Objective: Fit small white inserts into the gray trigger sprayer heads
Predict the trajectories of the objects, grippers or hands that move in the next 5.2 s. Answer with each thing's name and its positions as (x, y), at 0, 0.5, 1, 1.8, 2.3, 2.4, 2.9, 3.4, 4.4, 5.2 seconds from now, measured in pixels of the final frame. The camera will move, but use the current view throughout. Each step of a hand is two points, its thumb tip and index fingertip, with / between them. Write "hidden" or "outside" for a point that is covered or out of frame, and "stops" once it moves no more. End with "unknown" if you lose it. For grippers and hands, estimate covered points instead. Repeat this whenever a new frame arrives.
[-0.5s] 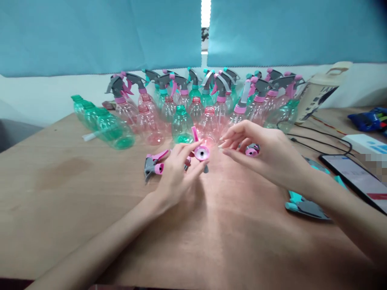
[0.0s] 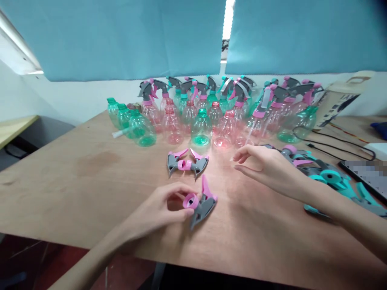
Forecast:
pink and gray sprayer head: (201, 205) (204, 197) (194, 181) (198, 171) stops
pink and gray sprayer head: (265, 150) (265, 150) (265, 150) (263, 149) (247, 164) (244, 168) (240, 180) (233, 180) (230, 181) (230, 183)
pink and gray sprayer head: (293, 156) (293, 156) (293, 156) (293, 156) (280, 156) (278, 158) (272, 163) (277, 179) (290, 175) (290, 175)
small white round insert: hidden hidden hidden hidden hidden hidden hidden (250, 182) (241, 180) (241, 180)
left hand: (190, 202)/(197, 192) (196, 207)/(203, 197) (184, 186)/(189, 183) (259, 151)/(278, 149) (262, 172)/(259, 168) (261, 177)/(257, 171) (256, 189)/(260, 182) (248, 186)/(251, 179) (244, 185)/(245, 177) (240, 186)/(244, 178)
right hand: (238, 165)/(237, 162) (215, 216)/(213, 199) (206, 206)/(201, 181) (303, 196)/(299, 170) (282, 167)/(273, 156) (284, 167)/(273, 158) (277, 164)/(267, 155) (275, 177)/(266, 164) (256, 186)/(250, 185) (245, 198)/(239, 177)

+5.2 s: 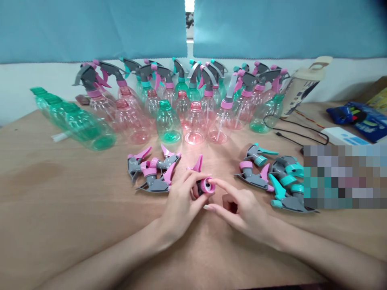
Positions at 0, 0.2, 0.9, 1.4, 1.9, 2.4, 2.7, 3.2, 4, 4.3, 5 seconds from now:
pink and gray sprayer head: (203, 184) (204, 185) (209, 189) (211, 190) (212, 189) (209, 188) (209, 186) (210, 187) (213, 191) stops
small white round insert: (208, 185) (210, 187) (214, 191) (216, 189) (218, 188) (220, 186) (230, 175) (224, 187) (220, 196) stops
left hand: (208, 191)/(211, 182) (207, 194)/(214, 183) (209, 198)/(217, 187) (213, 200)/(221, 187) (213, 199)/(220, 186) (212, 198)/(220, 185) (210, 195)/(217, 184) (211, 197)/(219, 185) (215, 203)/(222, 189) (218, 205)/(224, 192) (217, 207)/(224, 190)
right hand: (211, 207)/(207, 182) (210, 209)/(206, 182) (214, 207)/(211, 186) (210, 209)/(218, 206) (222, 190)/(218, 198) (220, 192)/(221, 189) (227, 177)/(223, 179) (223, 187)/(239, 202) (227, 194)/(230, 193) (227, 200)/(227, 199) (230, 202)/(226, 200)

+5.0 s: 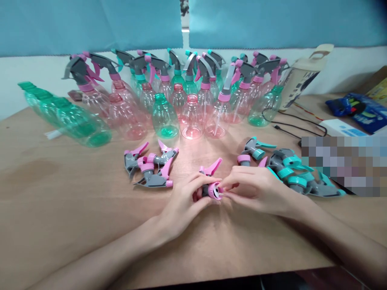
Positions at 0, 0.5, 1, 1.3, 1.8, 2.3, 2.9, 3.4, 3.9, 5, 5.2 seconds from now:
pink and gray sprayer head: (210, 188) (209, 187) (211, 187) (210, 186) (211, 186) (213, 189) (166, 165) (141, 159) (162, 151) (150, 148) (150, 148)
small white round insert: (216, 192) (217, 190) hidden hidden hidden (219, 191) (168, 165) hidden hidden hidden hidden
left hand: (214, 200)/(221, 183) (212, 199)/(221, 182) (213, 198)/(221, 183) (211, 196)/(221, 181) (211, 195)/(220, 181) (215, 199)/(221, 182) (172, 175)/(171, 158) (149, 167)/(139, 152) (167, 167)/(161, 144) (205, 165)/(205, 158) (243, 158)/(229, 160)
right hand: (227, 195)/(222, 193) (222, 195)/(215, 189) (225, 191)/(219, 187) (223, 191)/(216, 185) (222, 192)/(219, 189) (228, 189)/(222, 190) (226, 181)/(221, 175) (226, 177)/(222, 169) (221, 182)/(217, 176) (267, 171)/(262, 161) (279, 177)/(274, 155)

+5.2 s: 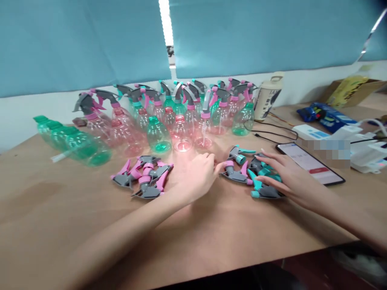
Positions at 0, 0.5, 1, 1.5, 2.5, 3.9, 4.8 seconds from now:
pink and gray sprayer head: (236, 174) (226, 170) (202, 185) (206, 180) (194, 185) (192, 182) (197, 186)
left hand: (226, 164)/(216, 168) (228, 163)/(220, 165) (211, 195)/(209, 172) (207, 185)/(208, 183) (200, 193)/(198, 183) (200, 190)/(202, 177) (203, 194)/(206, 180)
right hand: (257, 178)/(254, 160) (236, 171)/(233, 156) (233, 169)/(230, 163) (216, 169)/(213, 164) (217, 172)/(218, 162) (202, 200)/(197, 187) (203, 196)/(201, 188)

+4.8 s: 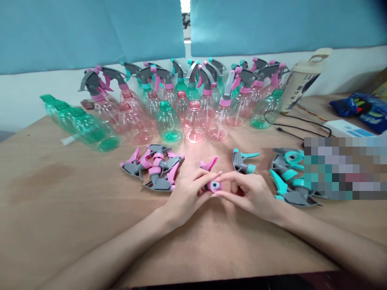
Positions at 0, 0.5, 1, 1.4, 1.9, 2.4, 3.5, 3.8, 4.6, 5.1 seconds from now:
pink and gray sprayer head: (212, 183) (214, 185) (214, 184) (208, 178) (203, 170) (203, 172) (221, 188) (218, 187) (216, 187) (216, 186)
small white round insert: (215, 185) (217, 189) (218, 186) (218, 184) (218, 181) (222, 176) (224, 190) (222, 189) stops
left hand: (217, 191)/(222, 177) (221, 196)/(222, 186) (221, 194)/(221, 185) (213, 185)/(217, 174) (211, 178)/(211, 165) (210, 180)/(211, 166) (226, 198)/(229, 184) (225, 199)/(227, 184) (224, 196)/(224, 181) (222, 194)/(226, 182)
right hand: (218, 195)/(216, 184) (215, 200)/(216, 188) (214, 199)/(218, 193) (214, 197)/(223, 193) (218, 186)/(217, 179) (223, 174)/(220, 179) (227, 178)/(238, 174) (231, 176)/(237, 177) (229, 192)/(225, 190) (223, 191)/(219, 190)

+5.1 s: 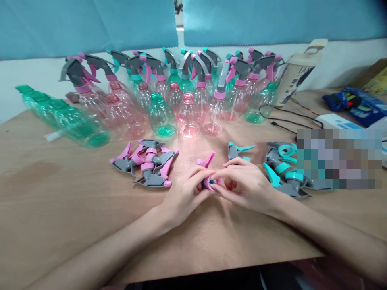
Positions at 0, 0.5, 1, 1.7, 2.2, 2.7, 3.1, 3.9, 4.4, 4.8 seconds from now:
pink and gray sprayer head: (209, 180) (208, 181) (209, 180) (197, 168) (144, 157) (152, 156) stops
teal and gray sprayer head: (236, 152) (236, 152) (236, 152) (236, 152) (236, 152) (236, 152) (244, 154) (213, 163) (205, 168) (206, 170)
small white round insert: (213, 183) (212, 183) (206, 178) (196, 169) hidden hidden hidden hidden hidden hidden
bunch of teal and gray sprayer heads: (288, 168) (288, 168) (288, 168) (288, 168) (288, 168) (288, 168) (282, 168) (254, 167) (257, 163) (260, 157)
left hand: (215, 188)/(220, 176) (216, 191)/(218, 174) (211, 188)/(217, 178) (201, 175)/(203, 159) (146, 170)/(159, 153) (204, 169)/(210, 164) (242, 166)/(254, 154) (214, 172)/(221, 161) (210, 178)/(213, 161) (211, 180)/(212, 164)
right hand: (216, 186)/(212, 184) (220, 186)/(213, 182) (215, 185)/(211, 183) (225, 168)/(224, 168) (226, 187)/(224, 185) (271, 190)/(266, 172) (274, 165)/(284, 138) (239, 166)/(231, 142) (228, 179)/(224, 151) (241, 170)/(235, 154)

